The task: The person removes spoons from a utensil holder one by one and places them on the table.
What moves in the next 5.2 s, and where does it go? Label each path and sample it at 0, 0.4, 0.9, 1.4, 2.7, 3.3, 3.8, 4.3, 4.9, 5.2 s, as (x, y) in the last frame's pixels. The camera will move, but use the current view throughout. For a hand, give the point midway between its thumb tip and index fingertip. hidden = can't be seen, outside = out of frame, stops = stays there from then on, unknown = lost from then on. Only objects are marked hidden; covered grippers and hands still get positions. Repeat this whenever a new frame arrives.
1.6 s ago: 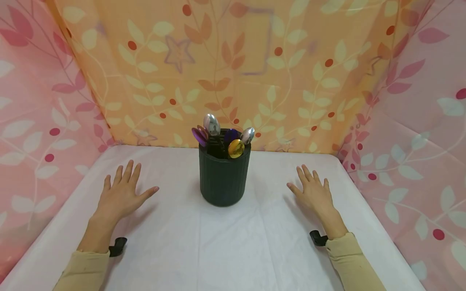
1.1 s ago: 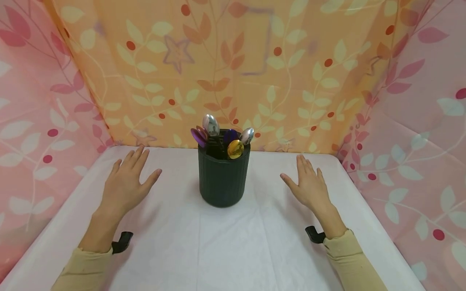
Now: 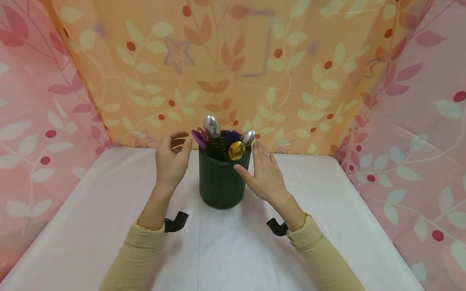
purple spoon with ornate handle: (199, 139) (199, 139) (200, 140) (197, 136) (140, 117) (121, 143) (109, 167) (102, 186) (103, 191) (103, 193)
left hand: (186, 136) (191, 136) (192, 134) (183, 127) (100, 106) (92, 128) (98, 144) (102, 159) (106, 168) (106, 173)

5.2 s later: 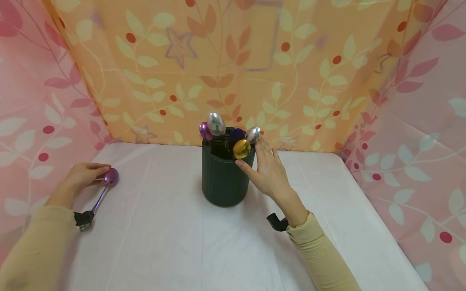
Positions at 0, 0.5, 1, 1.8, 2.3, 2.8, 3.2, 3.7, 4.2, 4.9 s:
gold spoon: (242, 150) (242, 150) (242, 150) (242, 150) (242, 150) (242, 150) (241, 149) (242, 149) (231, 139) (200, 126)
left hand: (106, 170) (103, 172) (99, 171) (115, 142) (152, 125) (209, 133) (235, 142) (239, 146) (225, 134) (184, 111)

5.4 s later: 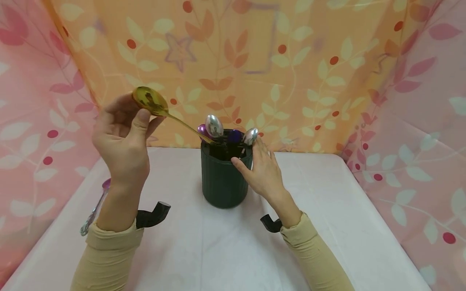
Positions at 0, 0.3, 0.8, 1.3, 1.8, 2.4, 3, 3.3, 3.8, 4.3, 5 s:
gold spoon: (172, 116) (143, 114) (126, 133) (121, 162) (115, 189) (117, 198) (117, 202) stops
left hand: (140, 101) (107, 98) (99, 113) (108, 137) (115, 160) (120, 171) (121, 177) (120, 178) (124, 177) (129, 166) (154, 138)

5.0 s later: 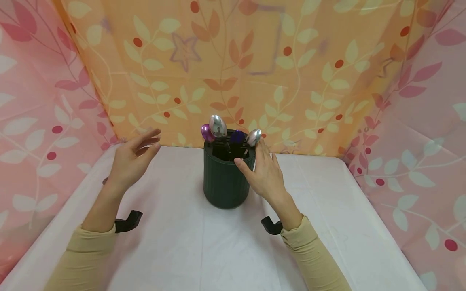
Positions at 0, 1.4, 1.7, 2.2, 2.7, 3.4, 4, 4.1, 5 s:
iridescent spoon with slim blue handle: (208, 133) (207, 133) (208, 134) (204, 132) (195, 132) (165, 126) (146, 140) (146, 143) (138, 182)
left hand: (158, 137) (203, 130) (202, 130) (195, 126) (178, 118) (132, 110) (116, 126) (118, 129) (131, 153)

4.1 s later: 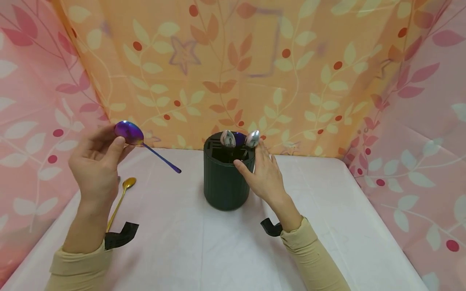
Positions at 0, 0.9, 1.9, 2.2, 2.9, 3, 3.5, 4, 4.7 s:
iridescent spoon with slim blue handle: (146, 145) (141, 183) (132, 203) stops
left hand: (118, 132) (131, 156) (136, 173) (137, 175) (139, 177) (138, 178) (139, 178) (141, 173) (164, 140)

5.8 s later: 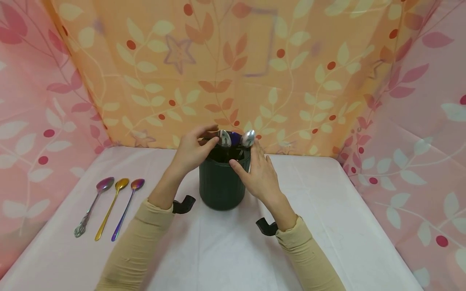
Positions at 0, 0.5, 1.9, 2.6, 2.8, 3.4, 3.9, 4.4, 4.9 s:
silver spoon with black handle: (225, 141) (225, 141) (211, 135) (192, 130) (188, 130) (165, 127) (137, 134) (138, 161) (140, 192)
left hand: (217, 132) (220, 135) (203, 128) (173, 117) (164, 115) (123, 111) (102, 118) (121, 137) (140, 159)

